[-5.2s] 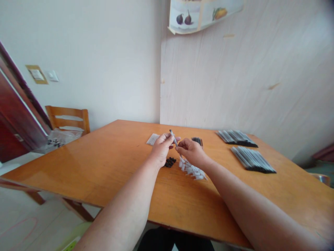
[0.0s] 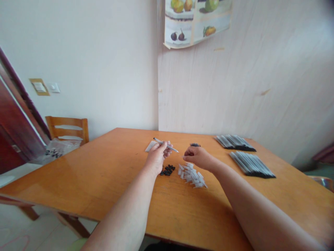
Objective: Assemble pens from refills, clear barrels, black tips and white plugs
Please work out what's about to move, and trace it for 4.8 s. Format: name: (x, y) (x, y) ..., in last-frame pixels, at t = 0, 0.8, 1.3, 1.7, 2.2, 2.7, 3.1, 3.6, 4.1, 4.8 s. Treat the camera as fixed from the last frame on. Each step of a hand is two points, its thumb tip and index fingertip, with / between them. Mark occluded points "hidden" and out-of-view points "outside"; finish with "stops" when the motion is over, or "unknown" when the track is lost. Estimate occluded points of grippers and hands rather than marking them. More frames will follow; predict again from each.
clear pen with black end: (166, 145) (168, 145) (191, 145) (183, 151) (184, 151) (187, 149) (184, 151) (186, 148) (184, 145) (168, 147)
left hand: (168, 143)/(168, 144) (173, 145)/(174, 147) (149, 137)/(170, 136) (148, 138)/(169, 135) (147, 138)/(168, 135) (147, 138)/(168, 135) (146, 138)/(167, 135) (145, 137)/(166, 135) (166, 139)/(174, 141) (169, 143)/(167, 142)
right hand: (185, 158)/(186, 159) (178, 152)/(179, 153) (178, 150)/(181, 149) (170, 157)/(174, 157) (172, 156)/(175, 156) (175, 154)/(178, 154) (173, 157)/(176, 157) (175, 155)/(177, 155) (177, 155)/(177, 155) (190, 153)/(190, 156)

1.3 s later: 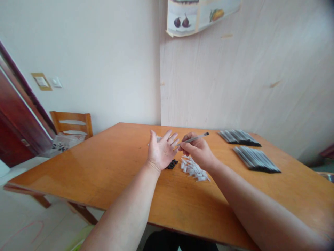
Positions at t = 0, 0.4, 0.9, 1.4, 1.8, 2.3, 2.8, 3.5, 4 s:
clear pen with black end: (194, 139) (186, 145) (187, 144) (190, 142) (187, 145) (189, 142) (187, 139) (171, 141) (170, 140)
left hand: (152, 131)/(173, 130) (151, 131)/(172, 129) (150, 131)/(171, 129) (150, 131)/(171, 129) (149, 131)/(170, 129) (148, 131)/(169, 129) (168, 133)/(177, 135) (172, 137)/(170, 136) (171, 137)/(169, 136)
right hand: (181, 144)/(184, 143) (174, 150)/(177, 150) (175, 150)/(178, 150) (178, 148)/(181, 148) (176, 151)/(179, 151) (179, 149)/(181, 148) (180, 148)/(180, 149) (193, 148)/(193, 150) (195, 158)/(196, 159)

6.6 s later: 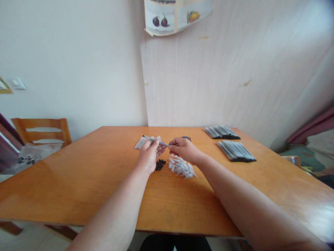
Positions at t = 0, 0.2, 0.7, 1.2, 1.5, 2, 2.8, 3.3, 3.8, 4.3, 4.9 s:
clear pen with black end: (157, 142) (157, 141) (157, 141) (157, 141) (160, 140) (166, 142) (181, 142) (178, 149) (177, 150) (189, 146) (241, 144)
left hand: (160, 140)/(159, 141) (160, 140)/(159, 142) (159, 139)/(158, 141) (160, 139)/(159, 140) (163, 141)/(162, 139) (168, 144)/(169, 140) (162, 144)/(161, 140) (164, 141)/(163, 140) (164, 142)/(162, 141) (165, 143)/(163, 142) (162, 142)/(160, 142)
right hand: (169, 148)/(169, 149) (169, 148)/(169, 149) (171, 145)/(172, 149) (174, 142)/(174, 144) (173, 141)/(173, 143) (174, 134)/(172, 136) (194, 146)/(195, 147) (191, 158)/(192, 157) (191, 160)/(190, 162) (202, 158)/(203, 163) (249, 149)/(249, 155)

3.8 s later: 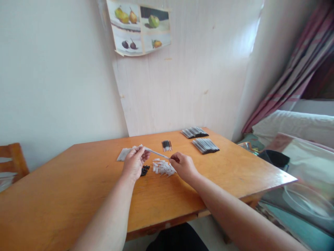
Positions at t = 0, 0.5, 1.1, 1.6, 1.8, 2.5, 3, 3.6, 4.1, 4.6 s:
clear pen with black end: (158, 154) (168, 149) (208, 140) (209, 143) (209, 143) (209, 143) hidden hidden hidden hidden
left hand: (146, 149)/(144, 149) (147, 149)/(145, 149) (144, 149)/(142, 150) (146, 150)/(143, 149) (146, 150)/(143, 150) (146, 150)/(144, 150) (145, 149)/(142, 150) (131, 148)/(130, 149) (124, 152)/(123, 152) (122, 156)/(121, 156)
right hand: (172, 161)/(171, 162) (180, 156)/(181, 160) (214, 143)/(215, 148) (214, 146)/(215, 149) (214, 146)/(215, 149) (213, 147)/(214, 150) (217, 143)/(217, 148) (201, 141)/(203, 147) (179, 149)/(179, 150) (175, 149)/(173, 148)

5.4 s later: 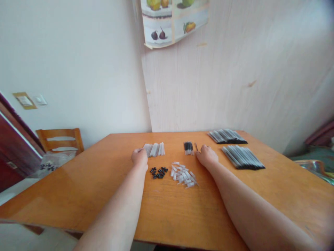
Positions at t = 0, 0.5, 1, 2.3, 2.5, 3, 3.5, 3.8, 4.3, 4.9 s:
black ink refill: (197, 148) (201, 149) (203, 145) (200, 141) (201, 141) (200, 141) (196, 142) (195, 143) (195, 143) (187, 146)
clear pen barrel: hidden hidden hidden (150, 147) (151, 145) (155, 137) (146, 150) (152, 152) (166, 155) (170, 159)
right hand: (199, 152)/(202, 152) (205, 154)/(206, 155) (206, 149)/(207, 148) (204, 148)/(202, 144) (205, 147)/(201, 145) (199, 145)/(198, 143) (199, 141)/(198, 140) (197, 139)/(199, 138) stops

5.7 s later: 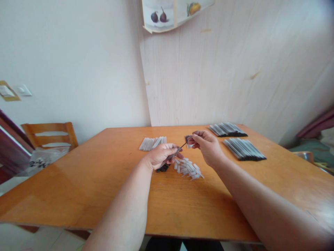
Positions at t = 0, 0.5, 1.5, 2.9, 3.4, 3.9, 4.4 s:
clear pen barrel: (173, 153) (173, 152) (163, 148) (170, 151) stops
left hand: (179, 150)/(181, 152) (179, 149)/(180, 150) (168, 141)/(170, 142) (176, 146)/(177, 149) (177, 148)/(178, 150) stops
right hand: (193, 135)/(194, 136) (183, 146)/(181, 148) (176, 160)/(173, 159) (181, 144)/(181, 145) (181, 145)/(180, 147) stops

